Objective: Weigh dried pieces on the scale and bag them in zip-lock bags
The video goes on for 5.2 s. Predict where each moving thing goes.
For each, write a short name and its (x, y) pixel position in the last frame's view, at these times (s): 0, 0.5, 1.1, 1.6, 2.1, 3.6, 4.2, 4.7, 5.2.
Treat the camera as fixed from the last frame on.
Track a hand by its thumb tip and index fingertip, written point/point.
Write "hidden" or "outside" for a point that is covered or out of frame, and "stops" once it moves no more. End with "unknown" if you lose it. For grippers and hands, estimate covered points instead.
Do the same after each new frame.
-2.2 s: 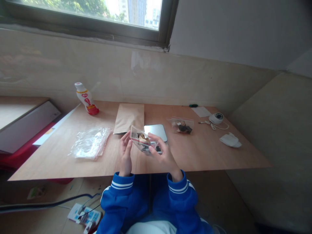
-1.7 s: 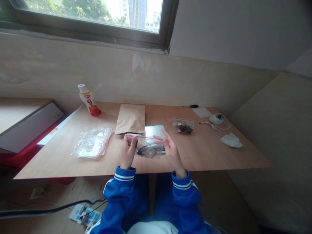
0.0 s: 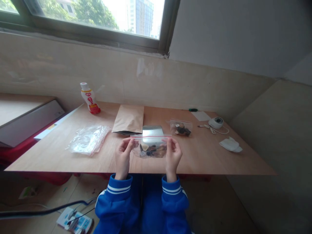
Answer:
clear zip-lock bag of dried pieces: (150, 148) (153, 150) (154, 152) (152, 153) (152, 155) stops
left hand: (133, 140)/(133, 140) (135, 142)/(134, 142) (136, 142)/(136, 144) (138, 144)/(137, 145) (138, 146)/(137, 146) (145, 150)/(145, 149) stops
right hand: (169, 139)/(167, 140) (173, 143)/(170, 144) (175, 144)/(172, 145) (168, 145)/(165, 145) (169, 146)/(166, 147) (161, 148)/(160, 147) (161, 149)/(161, 151) (161, 149)/(161, 148) (161, 151)/(162, 151)

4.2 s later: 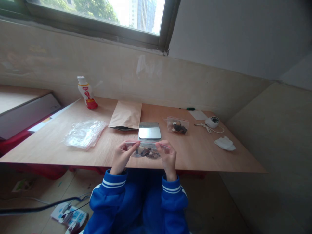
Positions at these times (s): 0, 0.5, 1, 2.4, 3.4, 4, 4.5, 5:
left hand: (140, 144)/(139, 143) (140, 142)/(139, 140) (141, 142)/(140, 141) (144, 147)/(144, 147) (143, 148)/(143, 149) (143, 149)/(142, 149) (143, 151)/(144, 150) (144, 151)/(144, 151)
right hand: (156, 145)/(157, 146) (156, 144)/(157, 144) (156, 146)/(157, 146) (152, 147)/(152, 146) (149, 150)/(149, 145) (149, 146)/(148, 147) (149, 150)/(147, 151) (147, 150)/(146, 151)

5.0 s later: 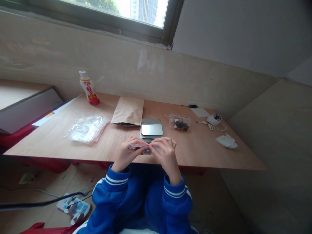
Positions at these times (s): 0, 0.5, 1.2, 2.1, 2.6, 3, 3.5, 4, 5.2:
clear zip-lock bag of dried pieces: (148, 150) (149, 147) (170, 142) (178, 124) (173, 123) stops
brown dried peel piece: hidden hidden hidden hidden hidden hidden hidden (134, 126) (149, 128)
left hand: (147, 146)/(147, 147) (147, 145)/(146, 145) (119, 131)/(129, 137) (119, 120)/(124, 117) (121, 115)/(120, 111) (124, 120)/(125, 116) (125, 120)/(125, 116) (127, 120)/(128, 116) (121, 115)/(120, 112)
right hand: (150, 146)/(149, 147) (151, 144)/(152, 144) (177, 134)/(175, 136) (172, 128)/(176, 121) (129, 132)/(128, 133) (126, 121)/(120, 115) (132, 125)/(128, 124) (139, 127)/(134, 126) (155, 130)/(153, 128)

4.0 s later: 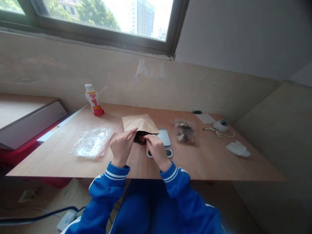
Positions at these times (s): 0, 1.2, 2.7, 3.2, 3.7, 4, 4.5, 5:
brown dried peel piece: (142, 138) (156, 138) hidden (155, 136) stops
round dark dried peel piece: hidden hidden (145, 130) (166, 131) (166, 140) stops
left hand: (135, 132)/(135, 128) (128, 127)/(127, 123) (131, 125)/(130, 121) (128, 124)/(126, 121) (128, 125)/(126, 122) stops
right hand: (147, 139)/(141, 138) (163, 140)/(160, 138) (146, 134)/(142, 130) (165, 134)/(165, 128) (164, 140)/(163, 136) (165, 134)/(165, 131) (155, 130)/(156, 128) (152, 133)/(154, 131)

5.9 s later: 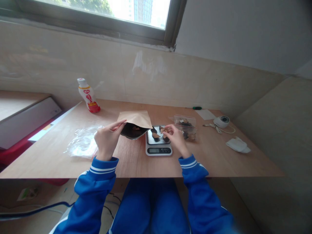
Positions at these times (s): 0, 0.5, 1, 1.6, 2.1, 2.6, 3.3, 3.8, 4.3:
tan dried peel piece: (163, 131) (159, 136) stops
curled brown dried peel piece: hidden hidden hidden hidden hidden (143, 146) (160, 139) stops
left hand: (123, 123)/(121, 120) (123, 124)/(120, 120) (125, 124)/(122, 121) (123, 135)/(122, 130) (124, 136)/(123, 131) (118, 131)/(117, 127) (119, 131)/(118, 127) (120, 132)/(119, 128) (119, 135)/(120, 130)
right hand: (163, 132)/(164, 129) (158, 135)/(160, 132) (163, 133)/(155, 133) (132, 138)/(132, 131) (135, 135)/(132, 130) (144, 150)/(141, 145) (163, 141)/(160, 138) (131, 148)/(124, 141) (129, 138)/(125, 135)

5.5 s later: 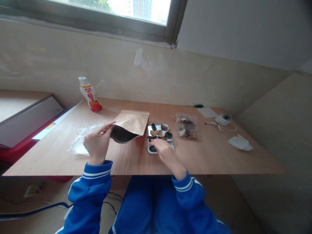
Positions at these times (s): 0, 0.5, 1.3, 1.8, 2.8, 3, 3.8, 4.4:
thin dried peel piece: hidden hidden (135, 150) (154, 137) (168, 134) (170, 136) (190, 152) hidden
left hand: (111, 125)/(110, 122) (111, 126)/(110, 122) (110, 129)/(110, 125) (114, 135)/(116, 130) (108, 140)/(109, 135) (107, 140)/(109, 135) (107, 140)/(105, 136) (102, 143)/(101, 136)
right hand: (159, 146)/(148, 144) (157, 144)/(149, 142) (134, 152)/(134, 145) (152, 137)/(154, 135) (166, 141)/(165, 135) (171, 139)/(168, 134) (190, 156)/(191, 150) (186, 152)/(182, 149)

